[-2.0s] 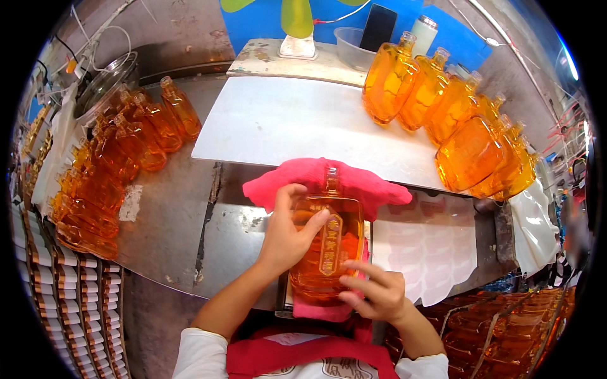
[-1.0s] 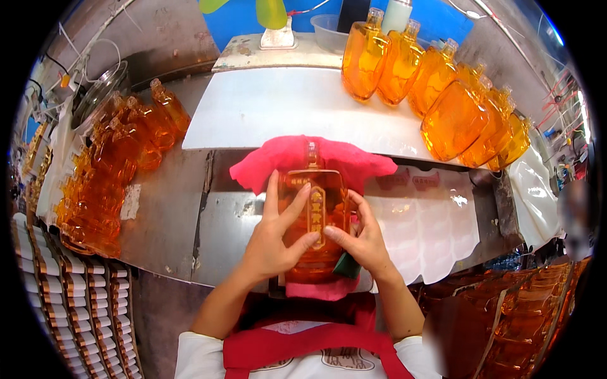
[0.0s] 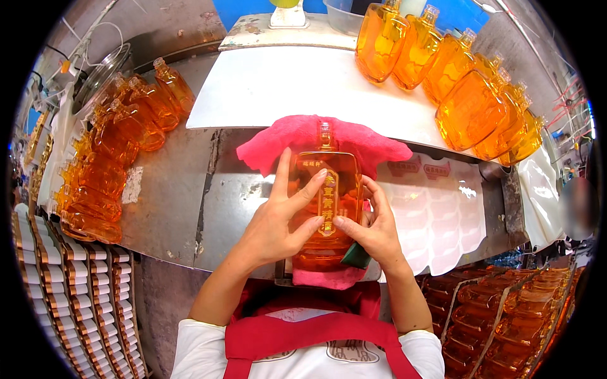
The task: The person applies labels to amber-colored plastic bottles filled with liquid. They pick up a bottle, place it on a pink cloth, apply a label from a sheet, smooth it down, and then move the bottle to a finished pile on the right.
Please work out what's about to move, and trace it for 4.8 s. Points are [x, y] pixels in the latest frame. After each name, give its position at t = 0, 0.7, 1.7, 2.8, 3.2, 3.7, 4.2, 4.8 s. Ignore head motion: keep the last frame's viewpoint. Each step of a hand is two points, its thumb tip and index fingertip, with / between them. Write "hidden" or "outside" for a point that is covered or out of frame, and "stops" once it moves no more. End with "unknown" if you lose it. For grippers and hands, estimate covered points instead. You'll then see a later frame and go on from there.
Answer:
amber bottle: [325, 207] [327, 208] [323, 206] [323, 207] [323, 207] [323, 207] [323, 207] [448, 153]
amber bottle: [91, 227] [91, 227] [91, 227] [89, 216] [89, 223] [133, 236] [244, 206] [240, 211]
green scraper: [357, 256] [355, 255] [345, 198] [342, 263] [337, 256] [351, 256] [360, 169] [493, 194]
right hand: [337, 219]/[357, 178] [338, 220]/[360, 180] [351, 201]/[353, 178] [360, 259]/[357, 255] [352, 259]/[349, 258] [362, 255]/[359, 246] [331, 138]/[338, 128] [488, 123]/[503, 148]

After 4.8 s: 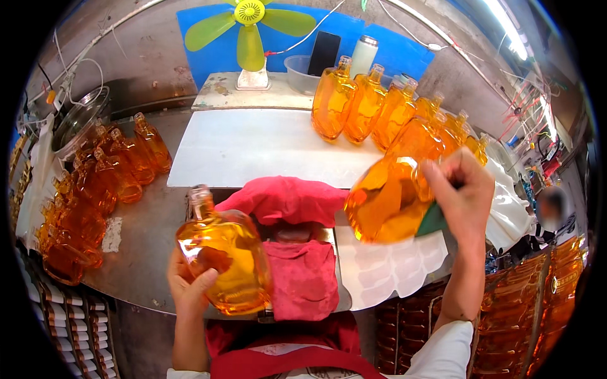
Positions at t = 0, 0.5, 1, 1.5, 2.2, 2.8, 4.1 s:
amber bottle: [391, 197] [382, 147] stops
amber bottle: [226, 260] [292, 244] [297, 243] [293, 251] [286, 250] [287, 247] [296, 257]
green scraper: [432, 221] [404, 178] [378, 284] [384, 330] [338, 285] [332, 302] [322, 292]
gold-lettered label: hidden hidden hidden [380, 292] [293, 239] [295, 249] [294, 246]
left hand: [218, 270]/[200, 235] [279, 247]/[269, 231] [273, 242]/[263, 224] [283, 239]/[262, 204] [276, 218]/[269, 206] [287, 222]/[270, 204] [291, 257]/[292, 217]
right hand: [422, 168]/[437, 183] [399, 145]/[408, 147] [382, 262]/[377, 242] [381, 300]/[377, 296] [308, 255]/[304, 251] [311, 283]/[313, 276] [305, 257]/[322, 225]

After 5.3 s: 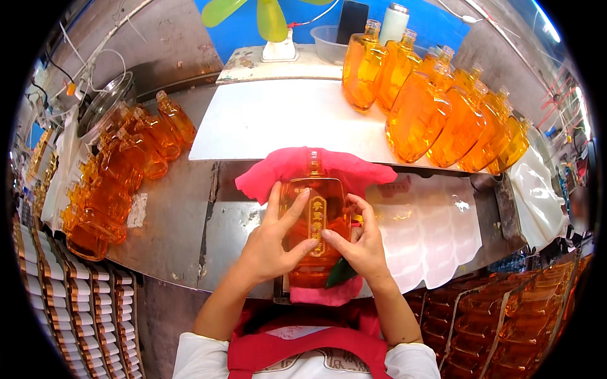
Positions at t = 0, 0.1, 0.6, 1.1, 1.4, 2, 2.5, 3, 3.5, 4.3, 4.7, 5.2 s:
amber bottle: [316, 230] [317, 230] [317, 228] [315, 227] [316, 228] [318, 228] [319, 226] [315, 227] [313, 227] [319, 229] [323, 247] [353, 104]
amber bottle: [101, 225] [101, 225] [101, 225] [101, 225] [101, 225] [101, 225] [101, 225] [101, 225] [101, 225] [102, 223] [102, 236] [205, 234]
green scraper: [340, 273] [341, 271] [345, 265] [354, 274] [341, 273] [342, 270] [380, 248] [321, 173] [326, 268] [338, 189] [385, 247] [422, 106]
left hand: [314, 243]/[308, 191] [314, 244]/[306, 191] [312, 239]/[301, 188] [296, 234]/[295, 194] [313, 244]/[312, 197] [317, 246]/[315, 198] [320, 246]/[318, 195] [321, 245]/[297, 182] [110, 217]/[85, 217] [99, 212]/[78, 220] [102, 238]/[88, 243] [204, 249]/[182, 227]
right hand: [324, 235]/[349, 198] [325, 233]/[348, 197] [329, 227]/[346, 193] [339, 233]/[355, 199] [330, 234]/[354, 198] [330, 233]/[352, 196] [385, 206]/[370, 206] [318, 182]/[315, 161] [341, 271]/[335, 266] [325, 159]/[327, 155] [352, 224]/[364, 220] [389, 35]/[410, 54]

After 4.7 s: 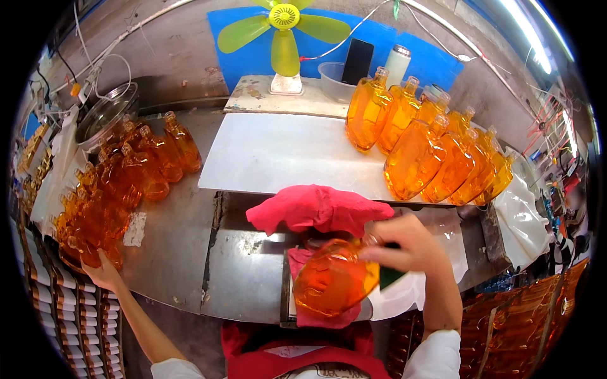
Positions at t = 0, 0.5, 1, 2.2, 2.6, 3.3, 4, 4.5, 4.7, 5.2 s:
amber bottle: [334, 277] [369, 152] [337, 114] stops
amber bottle: [97, 248] [210, 261] [261, 275] [320, 260] stops
green scraper: [390, 276] [429, 160] [353, 102] [398, 347] [365, 297] [357, 302] [350, 306] stops
gold-lettered label: hidden hidden hidden [402, 303] [348, 248] [328, 258] stops
left hand: [96, 250]/[81, 253] [212, 275]/[189, 252] [245, 279]/[234, 242] [311, 243]/[295, 212] [305, 235]/[300, 214] [320, 237]/[307, 216] [321, 270]/[327, 233] [318, 270]/[317, 229] [320, 274]/[317, 231] [324, 278]/[320, 233]
right hand: [362, 257]/[371, 253] [410, 98]/[423, 114] [342, 69]/[356, 65] [402, 316]/[400, 310] [356, 269]/[350, 261] [344, 281]/[335, 270] [337, 276]/[360, 238] [337, 274]/[358, 238] stops

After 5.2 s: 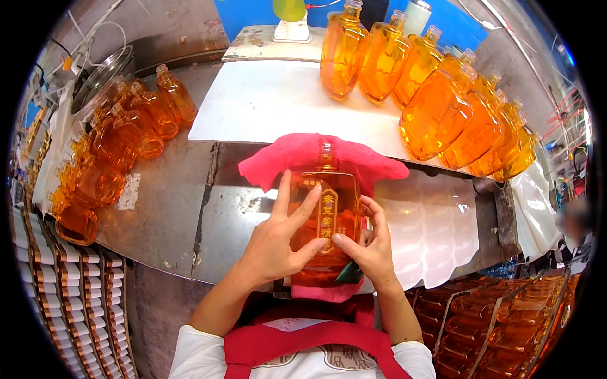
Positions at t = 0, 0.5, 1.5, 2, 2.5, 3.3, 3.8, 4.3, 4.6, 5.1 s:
amber bottle: [323, 226] [327, 222] [324, 223] [324, 223] [336, 226] [408, 106] [389, 102] [385, 92] stops
amber bottle: [100, 183] [100, 183] [100, 183] [100, 183] [91, 181] [158, 208] [325, 229] [321, 223] stops
green scraper: [350, 273] [383, 251] [333, 267] [339, 286] [372, 181] [461, 127] [405, 91] [419, 304] [415, 304] [410, 304]
gold-lettered label: [327, 220] [329, 220] [330, 220] [330, 220] [346, 221] hidden hidden hidden hidden hidden
left hand: [323, 244]/[319, 190] [326, 244]/[323, 188] [126, 210]/[101, 201] [95, 205]/[70, 213] [108, 186]/[80, 186] [161, 214]/[143, 195] [299, 217]/[291, 180] [305, 199]/[297, 181] [308, 196]/[296, 180] [308, 195]/[296, 180]
right hand: [335, 237]/[360, 199] [386, 232]/[383, 224] [347, 272]/[340, 266] [353, 289]/[349, 284] [340, 150]/[348, 150] [438, 58]/[455, 74] [397, 52]/[412, 49] [415, 277]/[418, 274] [376, 295]/[381, 287] [389, 285]/[398, 283]

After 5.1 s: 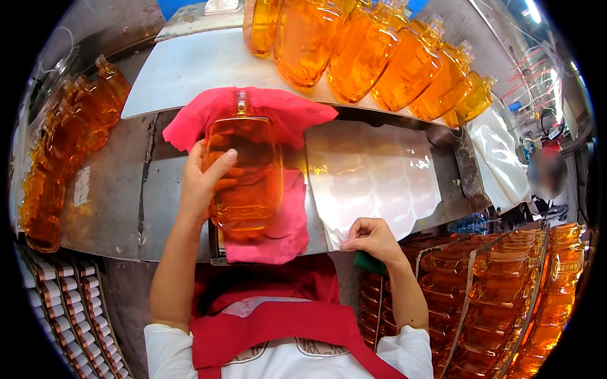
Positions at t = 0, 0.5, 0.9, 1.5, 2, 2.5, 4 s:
amber bottle: [244, 175] [243, 176] [241, 176] [238, 181] [240, 178] [238, 174] [255, 181]
green scraper: [369, 262] [404, 244] [423, 234] [471, 211] [502, 193] [384, 259] hidden
gold-lettered label: hidden hidden hidden [399, 225] [399, 225] [398, 228] [241, 163]
white label backing sheet: [373, 182] [378, 182] [414, 174] [493, 162] [501, 142] [501, 156] [501, 156]
left hand: [231, 151]/[222, 140] [229, 154]/[221, 142] [228, 155]/[219, 144] [222, 162]/[214, 145] [223, 161]/[218, 144] [222, 152]/[218, 140] [244, 148]/[231, 129]
right hand: [342, 244]/[352, 241] [387, 217]/[399, 221] [417, 202]/[432, 190] [521, 178]/[520, 161] [511, 163]/[506, 166] [385, 255]/[396, 227] [270, 202]/[262, 191]

